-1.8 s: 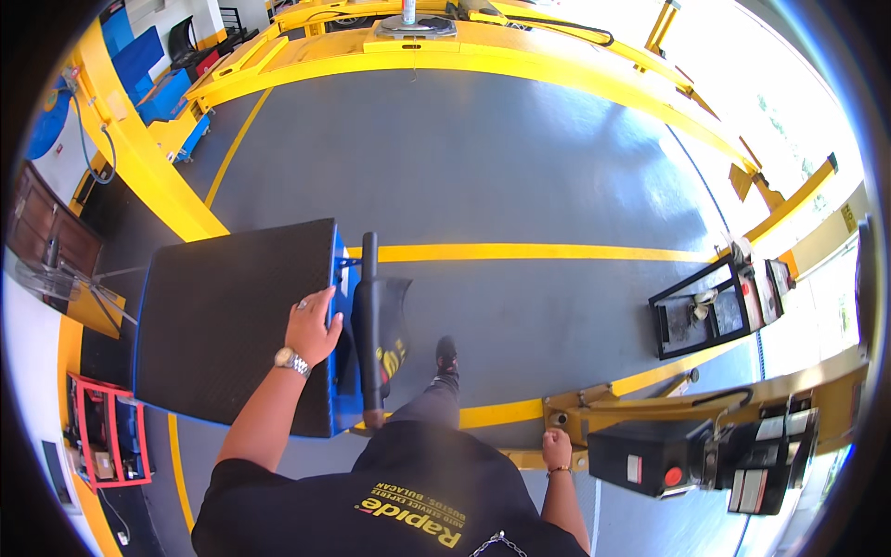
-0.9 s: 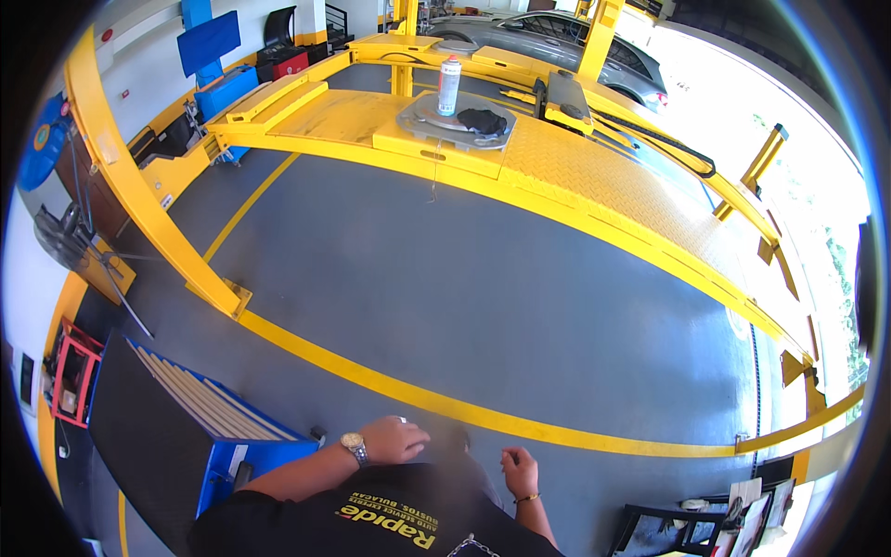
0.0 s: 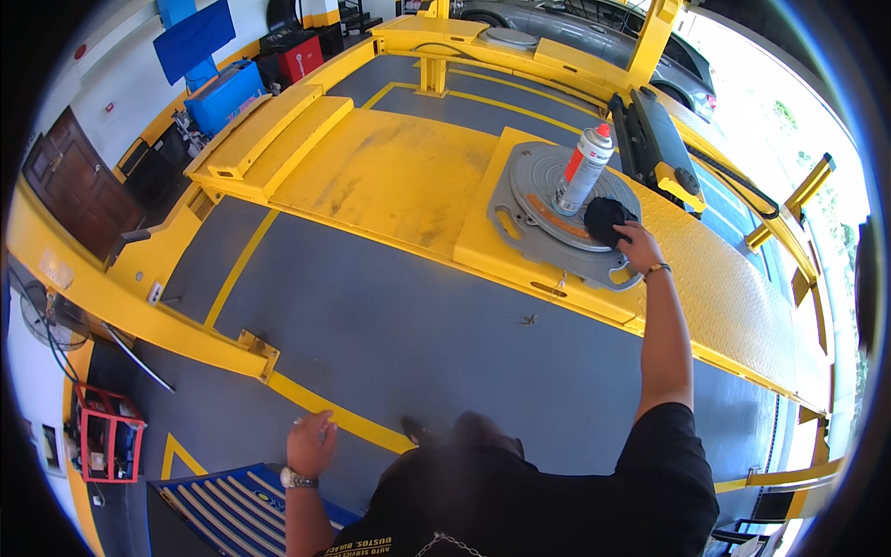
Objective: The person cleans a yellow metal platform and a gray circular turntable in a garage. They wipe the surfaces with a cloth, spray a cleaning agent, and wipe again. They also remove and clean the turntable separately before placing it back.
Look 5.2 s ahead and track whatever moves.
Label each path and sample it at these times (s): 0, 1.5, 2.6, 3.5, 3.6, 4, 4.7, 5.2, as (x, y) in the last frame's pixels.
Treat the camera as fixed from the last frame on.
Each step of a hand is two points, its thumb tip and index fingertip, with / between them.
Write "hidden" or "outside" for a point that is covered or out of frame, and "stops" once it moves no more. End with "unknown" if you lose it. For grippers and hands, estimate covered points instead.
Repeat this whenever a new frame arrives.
black and blue-gray cloth: (607, 220) (269, 102) (349, 109) (302, 155) (275, 175) (305, 144) (367, 122) (243, 214)
black and blue-gray cloth: hidden (308, 179) (262, 218) (243, 368) (233, 360) (218, 396) (251, 439) (216, 398)
left hand: (333, 426)/(330, 413) (299, 184)/(299, 173) (242, 220)/(243, 217) (221, 381)/(222, 373) (211, 372)/(212, 364) (199, 411)/(197, 402) (234, 454)/(231, 450) (196, 414)/(195, 406)
right hand: (621, 245)/(618, 227) (325, 183)/(334, 163) (393, 136)/(393, 134) (309, 190)/(306, 181) (282, 215)/(279, 211) (329, 137)/(338, 150) (382, 148)/(375, 138) (263, 218)/(271, 227)

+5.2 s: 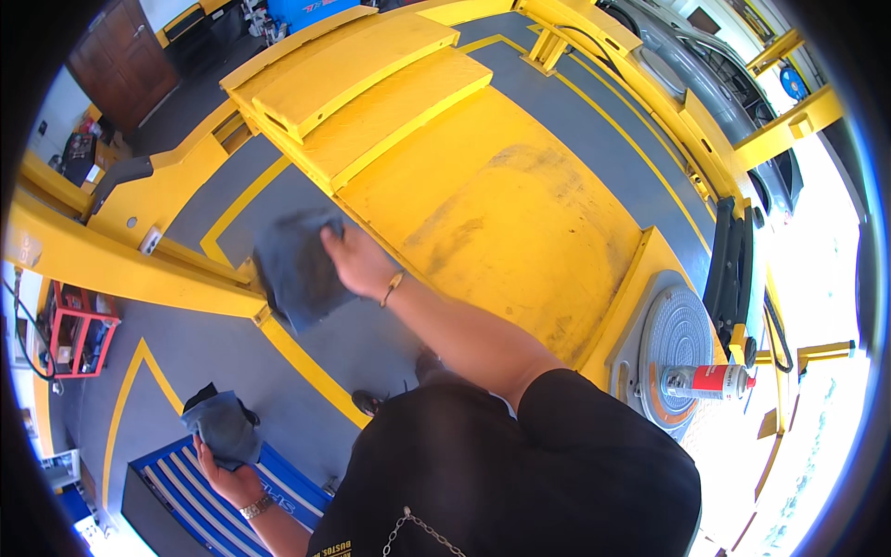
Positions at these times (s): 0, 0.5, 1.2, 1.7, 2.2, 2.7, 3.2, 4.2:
black and blue-gray cloth: (302, 267) (608, 172) (475, 200) (410, 189) (594, 198) (317, 341) (638, 220) (596, 261)
black and blue-gray cloth: (223, 427) (239, 454) (243, 434) (208, 438) (250, 479) (233, 406) (250, 451) (428, 336)
left hand: (202, 451)/(197, 432) (220, 470)/(216, 455) (221, 451)/(217, 432) (190, 461)/(187, 441) (230, 488)/(231, 475) (206, 433)/(205, 412) (229, 469)/(225, 451) (412, 339)/(419, 314)
right hand: (325, 234)/(331, 236) (594, 150)/(603, 146) (446, 218)/(442, 193) (454, 173)/(434, 176) (575, 197)/(576, 182) (348, 307)/(341, 305) (661, 207)/(662, 203) (568, 238)/(601, 244)

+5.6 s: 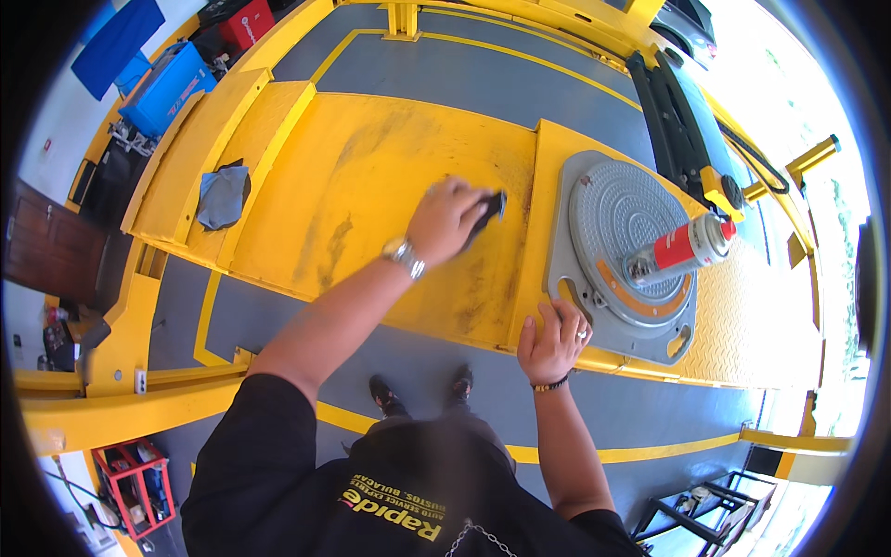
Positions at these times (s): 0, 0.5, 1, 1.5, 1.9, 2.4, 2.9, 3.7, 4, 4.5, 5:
black and blue-gray cloth: (483, 216) (512, 144) (489, 264) (496, 135) (509, 152) (479, 303) (513, 142) (446, 204) (419, 315) (306, 248) (291, 274)
left hand: (482, 212)/(486, 196) (529, 152)/(529, 140) (502, 287)/(512, 279) (489, 138)/(495, 133) (528, 179)/(534, 159) (469, 288)/(480, 288) (523, 171)/(529, 155) (453, 242)/(462, 228) (403, 350)/(418, 344) (331, 266)/(331, 246) (299, 282)/(300, 275)
right hand: (533, 319)/(544, 306) (534, 332)/(538, 317) (537, 318)/(549, 304) (539, 321)/(552, 308) (535, 328)/(547, 316) (539, 322)/(550, 312) (537, 330)/(545, 319) (542, 317)/(547, 309) (548, 321)/(553, 313) (546, 314)/(551, 304) (686, 221)/(735, 206)

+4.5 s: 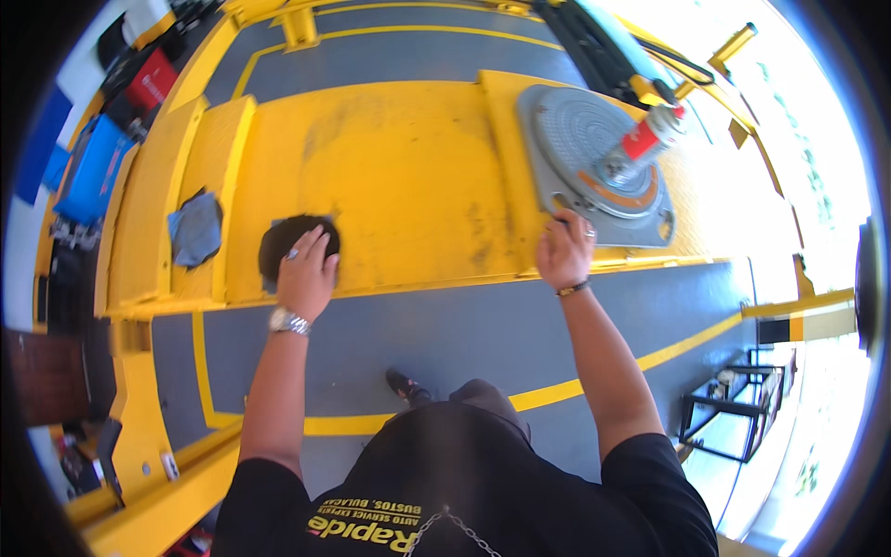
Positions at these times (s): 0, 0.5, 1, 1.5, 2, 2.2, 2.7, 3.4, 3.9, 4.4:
black and blue-gray cloth: (298, 249) (291, 281) (282, 282) (268, 218) (285, 221) (300, 219) (305, 196) (255, 239) (227, 225) (225, 216)
red and silver spray can: (639, 145) (636, 139) (617, 187) (483, 312) (470, 330) (462, 356) (470, 347) (441, 223) (322, 210) (334, 230)
left hand: (329, 258)/(323, 239) (301, 286)/(300, 279) (243, 285)/(260, 253) (235, 207)/(265, 184) (302, 224)/(306, 193) (269, 199)/(304, 186) (278, 176)/(310, 163) (226, 225)/(253, 203) (189, 232)/(216, 201) (198, 216)/(218, 196)
right hand: (548, 237)/(550, 225) (642, 123)/(679, 101) (615, 176)/(641, 132) (480, 314)/(504, 272) (468, 344)/(499, 304) (461, 366)/(490, 328) (462, 354)/(492, 315) (452, 226)/(472, 172) (338, 243)/(328, 184) (358, 263)/(362, 199)

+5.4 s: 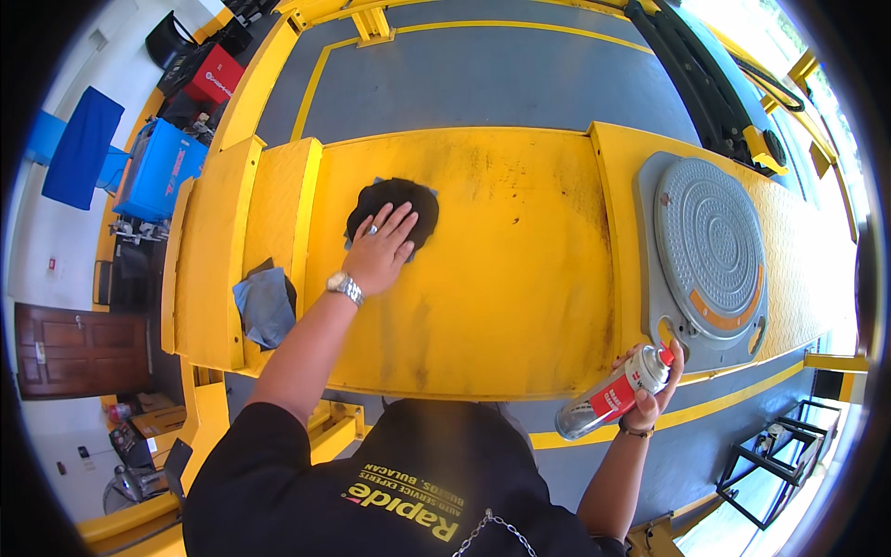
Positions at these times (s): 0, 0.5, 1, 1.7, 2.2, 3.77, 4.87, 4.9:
black and blue-gray cloth: (393, 216) (412, 189) (463, 217) (498, 144) (534, 155) (561, 154) (397, 155) (370, 156)
left hand: (410, 244)/(412, 214) (432, 196)/(434, 166) (478, 212)/(480, 183) (521, 141)/(508, 119) (558, 159)/(550, 132) (586, 154)/(580, 135) (448, 150)/(437, 130) (411, 147)/(396, 131)
right hand: (639, 391)/(671, 334) (630, 396)/(667, 339) (628, 404)/(664, 350) (618, 399)/(652, 343) (614, 393)/(644, 339) (615, 380)/(644, 330) (628, 386)/(653, 336) (625, 385)/(651, 335)

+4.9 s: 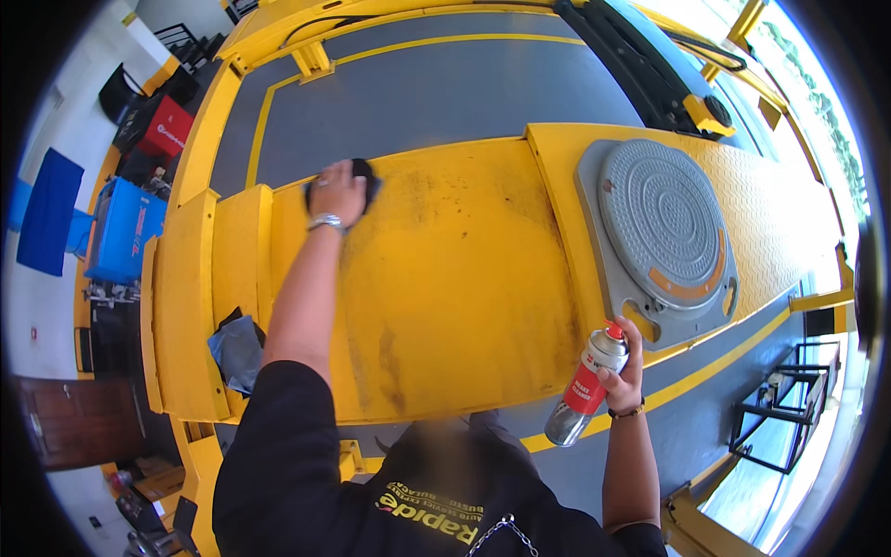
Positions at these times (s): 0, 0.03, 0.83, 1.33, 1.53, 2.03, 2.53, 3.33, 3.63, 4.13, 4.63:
black and blue-gray cloth: (343, 189) (317, 194) (412, 267) (363, 258) (393, 182) (510, 201) (488, 189) (437, 207) (412, 244) (539, 318) (537, 343)
red and silver spray can: (586, 386) (587, 385) (583, 391) (583, 388) (581, 383) (584, 379) (580, 446) (523, 482) (521, 476) (603, 475) (603, 489)
left hand: (390, 178)/(378, 159) (354, 180)/(339, 166) (427, 265)/(417, 231) (379, 255)/(370, 220) (428, 191)/(413, 165) (533, 211)/(522, 178) (514, 198)/(504, 167) (453, 208)/(458, 184) (426, 246)/(431, 220) (557, 330)/(559, 293) (551, 351)/(549, 314)
right hand: (602, 375)/(619, 321) (599, 374)/(616, 321) (587, 388)/(605, 330) (589, 389)/(609, 333) (590, 385)/(610, 329) (590, 378)/(612, 323) (561, 446)/(596, 410) (514, 484)/(532, 464) (514, 482)/(521, 458) (588, 475)/(628, 446) (584, 490)/(625, 465)

